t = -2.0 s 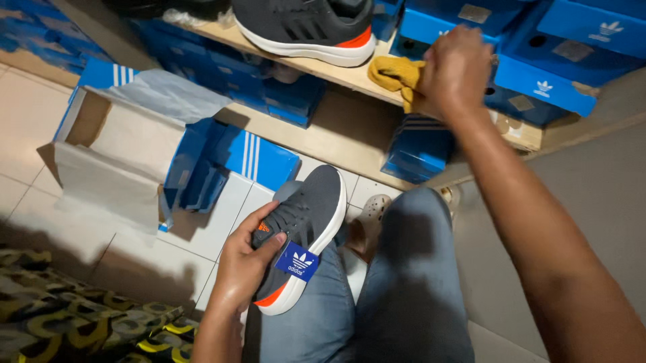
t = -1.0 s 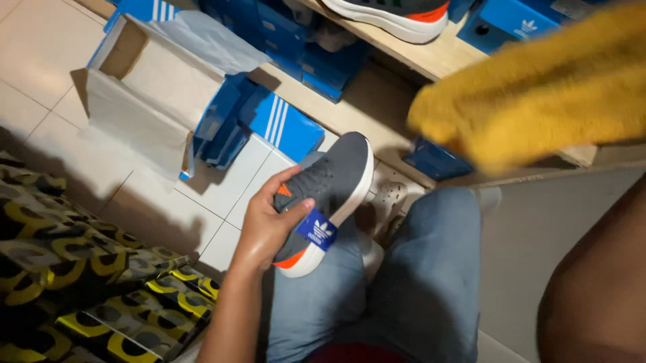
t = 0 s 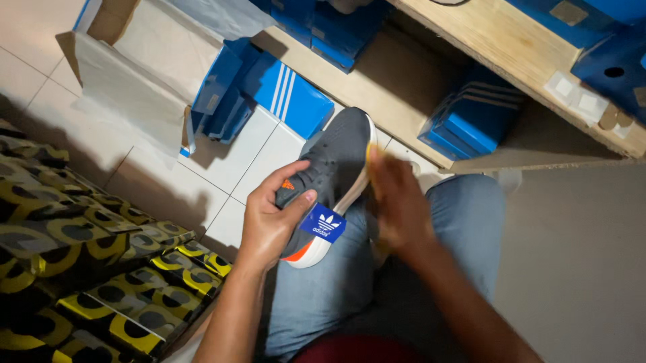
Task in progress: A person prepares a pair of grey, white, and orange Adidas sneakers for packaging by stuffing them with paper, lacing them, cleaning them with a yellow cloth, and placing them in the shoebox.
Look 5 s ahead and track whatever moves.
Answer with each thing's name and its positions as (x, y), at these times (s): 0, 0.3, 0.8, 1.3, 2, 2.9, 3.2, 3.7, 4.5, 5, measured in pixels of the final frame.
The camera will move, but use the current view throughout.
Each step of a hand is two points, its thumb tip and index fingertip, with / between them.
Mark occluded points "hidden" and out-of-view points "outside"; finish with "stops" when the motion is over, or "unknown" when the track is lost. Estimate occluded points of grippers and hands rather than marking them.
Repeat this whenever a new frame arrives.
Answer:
grey, white and orange sneaker: (327, 184) (317, 185) (308, 178) (308, 175) (303, 171) (302, 176) (297, 173) (302, 183) (313, 171) (318, 166)
yellow cloth: (373, 176) (358, 151) (345, 156) (347, 195) (341, 172) (327, 170) (342, 213) (345, 128) (360, 216) (373, 214)
left hand: (315, 203)/(305, 170) (300, 193)/(286, 164) (293, 183)/(280, 159) (291, 176)/(279, 152) (288, 174)/(278, 150) (285, 179)/(282, 153) (273, 178)/(270, 153) (282, 178)/(281, 157) (286, 169)/(286, 160) (289, 169)/(287, 158)
right hand: (382, 200)/(367, 154) (371, 175)/(354, 127) (362, 185)/(334, 144) (358, 209)/(325, 180) (364, 209)/(332, 180) (347, 201)/(307, 167) (347, 229)/(306, 203) (358, 159)/(330, 117) (368, 250)/(329, 220) (374, 256)/(342, 233)

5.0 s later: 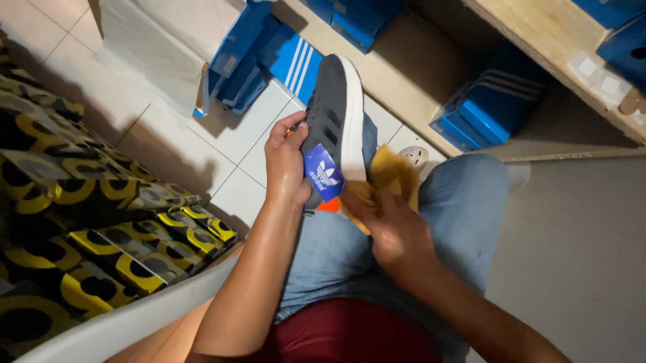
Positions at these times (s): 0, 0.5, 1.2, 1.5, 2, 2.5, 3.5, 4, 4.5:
grey, white and orange sneaker: (332, 131) (335, 126) (360, 123) (350, 120) (342, 148) (335, 151) (340, 155) (369, 156) (360, 148)
yellow cloth: (382, 184) (367, 175) (390, 144) (382, 174) (421, 182) (385, 159) (381, 119) (395, 60) (400, 107)
left hand: (304, 130)/(303, 121) (336, 196)/(323, 187) (389, 205)/(385, 192) (367, 182)/(360, 168) (363, 193)/(339, 174) (333, 160)/(328, 166) (320, 95)/(337, 125) (362, 92)/(368, 117) (355, 68)/(364, 99)
right hand: (379, 224)/(350, 197) (381, 200)/(360, 168) (380, 181)/(374, 129) (392, 206)/(369, 159) (423, 208)/(426, 171) (398, 192)/(379, 172) (372, 187)/(369, 157) (393, 78)/(402, 84) (378, 149)/(403, 121)

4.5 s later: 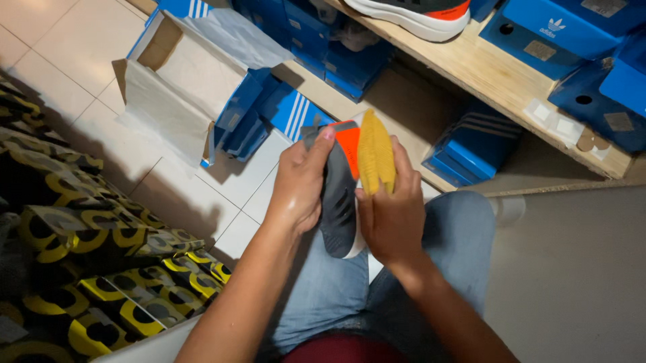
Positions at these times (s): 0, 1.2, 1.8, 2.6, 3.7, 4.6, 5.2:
grey, white and orange sneaker: (344, 189) (331, 173) (340, 179) (305, 174) (304, 196) (319, 222) (323, 226)
yellow cloth: (376, 153) (364, 223) (346, 110) (359, 231) (314, 177) (332, 206) (328, 191)
left hand: (335, 125)/(345, 148) (313, 125)/(310, 137) (315, 125)/(335, 134) (273, 124)/(281, 152) (266, 143)/(300, 149) (287, 161)/(321, 171) (287, 161)/(316, 171)
right hand: (358, 189)/(381, 165) (363, 245)/(360, 225) (345, 142)/(338, 105) (345, 265)/(327, 247) (325, 202)/(301, 175) (352, 225)/(315, 200) (343, 205)/(308, 185)

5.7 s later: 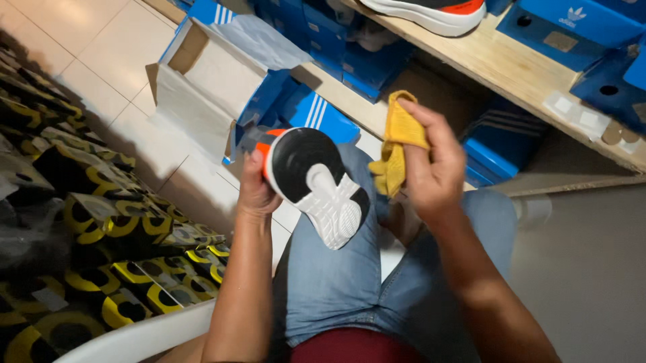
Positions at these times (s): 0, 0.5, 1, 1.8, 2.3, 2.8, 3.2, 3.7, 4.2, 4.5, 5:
grey, white and orange sneaker: (313, 185) (268, 177) (268, 187) (293, 195) (291, 187) (288, 168) (294, 170) (293, 176) stops
yellow cloth: (400, 143) (310, 184) (328, 186) (382, 214) (328, 188) (311, 194) (337, 209) (348, 232) (354, 200) (357, 213) (357, 204)
left hand: (254, 157)/(282, 145) (237, 178)/(268, 159) (217, 176)/(258, 157) (220, 170)/(259, 154) (230, 164)/(265, 148) (233, 139)/(262, 133) (238, 135)/(267, 134) (227, 143)/(261, 135) (227, 150)/(259, 137) stops
right hand: (407, 146)/(400, 108) (285, 224)/(284, 183) (300, 222)/(287, 193) (394, 209)/(388, 201) (308, 220)/(335, 202) (299, 222)/(318, 212) (327, 233)/(345, 222) (339, 254)/(359, 258) (354, 211)/(357, 209) (366, 224)/(342, 210) (357, 205)/(355, 203)

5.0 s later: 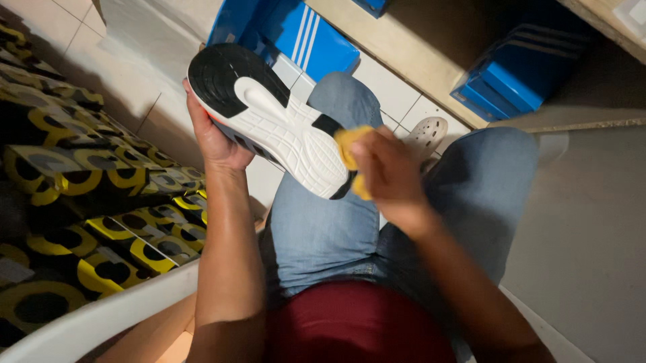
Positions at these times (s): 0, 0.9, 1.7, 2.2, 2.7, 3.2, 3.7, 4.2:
grey, white and orange sneaker: (271, 121) (279, 123) (279, 124) (283, 133) (280, 141) (290, 141) (298, 139) (290, 142)
yellow cloth: (356, 153) (346, 183) (323, 179) (344, 195) (255, 108) (276, 122) (305, 151) (289, 141)
left hand: (190, 85)/(228, 71) (198, 82)/(241, 71) (206, 82)/(253, 73) (210, 90)/(251, 81) (220, 94)/(265, 81) (230, 95)/(278, 85) stops
right hand: (357, 154)/(354, 151) (349, 200)/(339, 189) (316, 187)/(305, 193) (343, 209)/(336, 215) (263, 116)/(243, 127) (290, 136)/(268, 140) (316, 146)/(309, 150) (278, 148)/(271, 146)

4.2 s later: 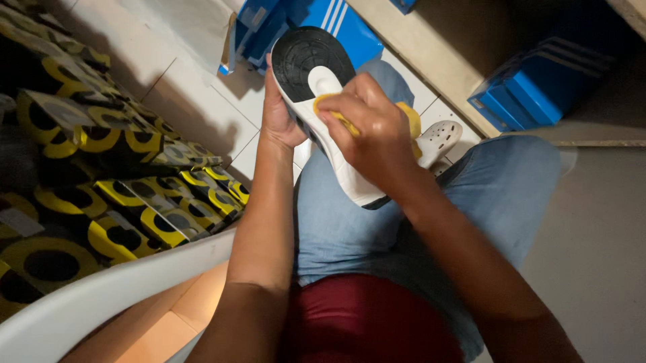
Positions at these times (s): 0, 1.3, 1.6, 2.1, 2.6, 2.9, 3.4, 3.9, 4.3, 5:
grey, white and orange sneaker: (327, 119) (334, 105) (333, 110) (336, 106) (338, 110) (358, 101) (400, 77) (339, 131) (312, 104) (317, 135)
yellow cloth: (339, 114) (412, 155) (391, 167) (405, 181) (407, 134) (425, 198) (430, 203) (432, 252) (408, 137) (442, 96)
left hand: (272, 63)/(323, 60) (307, 55)/(346, 62) (300, 55)/(339, 60) (292, 51)/(331, 56) (291, 44)/(326, 50) (312, 14)/(355, 36) (386, 73)/(376, 87) (309, 99)/(306, 110) (291, 93)/(263, 111) (298, 94)/(285, 108)
right hand: (326, 120)/(320, 117) (398, 143)/(401, 142) (386, 181)/(381, 176) (395, 163)/(392, 162) (394, 127)/(396, 131) (411, 155)/(416, 150) (444, 154)/(419, 160) (408, 212)/(398, 208) (403, 172)/(380, 148) (443, 112)/(441, 93)

